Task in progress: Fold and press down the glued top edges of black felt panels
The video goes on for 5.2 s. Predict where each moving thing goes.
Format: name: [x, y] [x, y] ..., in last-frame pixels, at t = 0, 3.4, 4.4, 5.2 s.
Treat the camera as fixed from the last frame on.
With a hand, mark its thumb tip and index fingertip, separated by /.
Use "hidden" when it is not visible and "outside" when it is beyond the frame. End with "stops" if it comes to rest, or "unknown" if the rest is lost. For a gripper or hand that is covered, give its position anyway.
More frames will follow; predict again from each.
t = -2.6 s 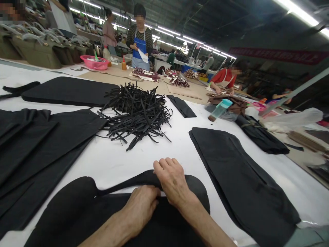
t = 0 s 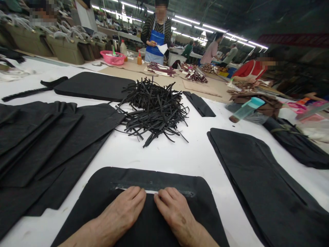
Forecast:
left hand: [137, 204]/[148, 198] [113, 207]/[129, 195] [108, 206]/[119, 200] [92, 202]/[115, 191]
right hand: [158, 205]/[152, 198] [177, 210]/[169, 207] [136, 203]/[125, 193] [132, 203]/[116, 189]

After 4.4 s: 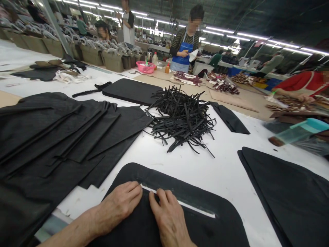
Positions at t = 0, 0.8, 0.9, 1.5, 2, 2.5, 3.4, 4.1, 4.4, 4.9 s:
left hand: [137, 198]/[145, 196] [124, 191]/[142, 187] [124, 190]/[141, 185] [131, 203]/[152, 198] [138, 202]/[155, 195] [147, 205]/[164, 199] [136, 181]/[143, 186] [143, 180]/[147, 188] [144, 182]/[148, 189] [145, 179]/[148, 186]
right hand: [158, 205]/[150, 192] [155, 203]/[142, 185] [155, 203]/[143, 186] [154, 205]/[151, 192] [192, 220]/[180, 207] [195, 222]/[185, 209] [160, 191]/[154, 192] [158, 189]/[155, 190] [159, 191]/[153, 190] [157, 188]/[155, 190]

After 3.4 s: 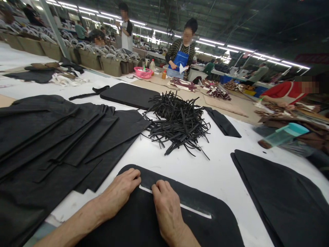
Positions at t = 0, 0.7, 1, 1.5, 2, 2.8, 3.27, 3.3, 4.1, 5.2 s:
left hand: [134, 184]/[141, 189] [141, 183]/[145, 191] [142, 185]/[147, 192] [143, 182]/[146, 189] [144, 182]/[147, 187] [143, 179]/[144, 185] [145, 191]/[161, 187] [145, 192]/[164, 188] [125, 185]/[140, 183] [153, 200]/[164, 193]
right hand: [158, 194]/[152, 195] [156, 192]/[153, 193] [157, 193]/[151, 193] [155, 191]/[153, 193] [171, 194]/[167, 198] [174, 191]/[170, 195] [174, 189]/[171, 192] [175, 189]/[171, 192] [176, 190]/[172, 194] [198, 203]/[197, 207]

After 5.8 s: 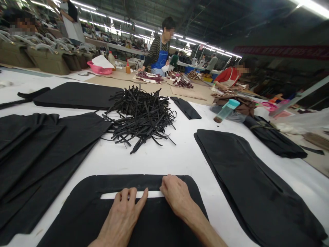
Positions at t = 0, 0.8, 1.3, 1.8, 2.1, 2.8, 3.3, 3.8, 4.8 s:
black felt panel with slit: [131, 217] [131, 212] [130, 210] [132, 209] [131, 209] [132, 214] [130, 217] [131, 217] [131, 214]
left hand: [130, 205]/[147, 190] [148, 203]/[157, 189] [151, 204]/[161, 190] [161, 200]/[172, 188] [162, 199]/[174, 188] [149, 199]/[158, 188] [125, 203]/[134, 190] [88, 209]/[107, 193] [104, 188]/[107, 191]
right hand: [166, 183]/[164, 189] [173, 191]/[172, 189] [177, 188]/[175, 191] [179, 189]/[180, 186] [186, 186]/[181, 186] [167, 189]/[173, 193] [174, 189]/[175, 191] [173, 189]/[176, 192] [160, 186]/[158, 187]

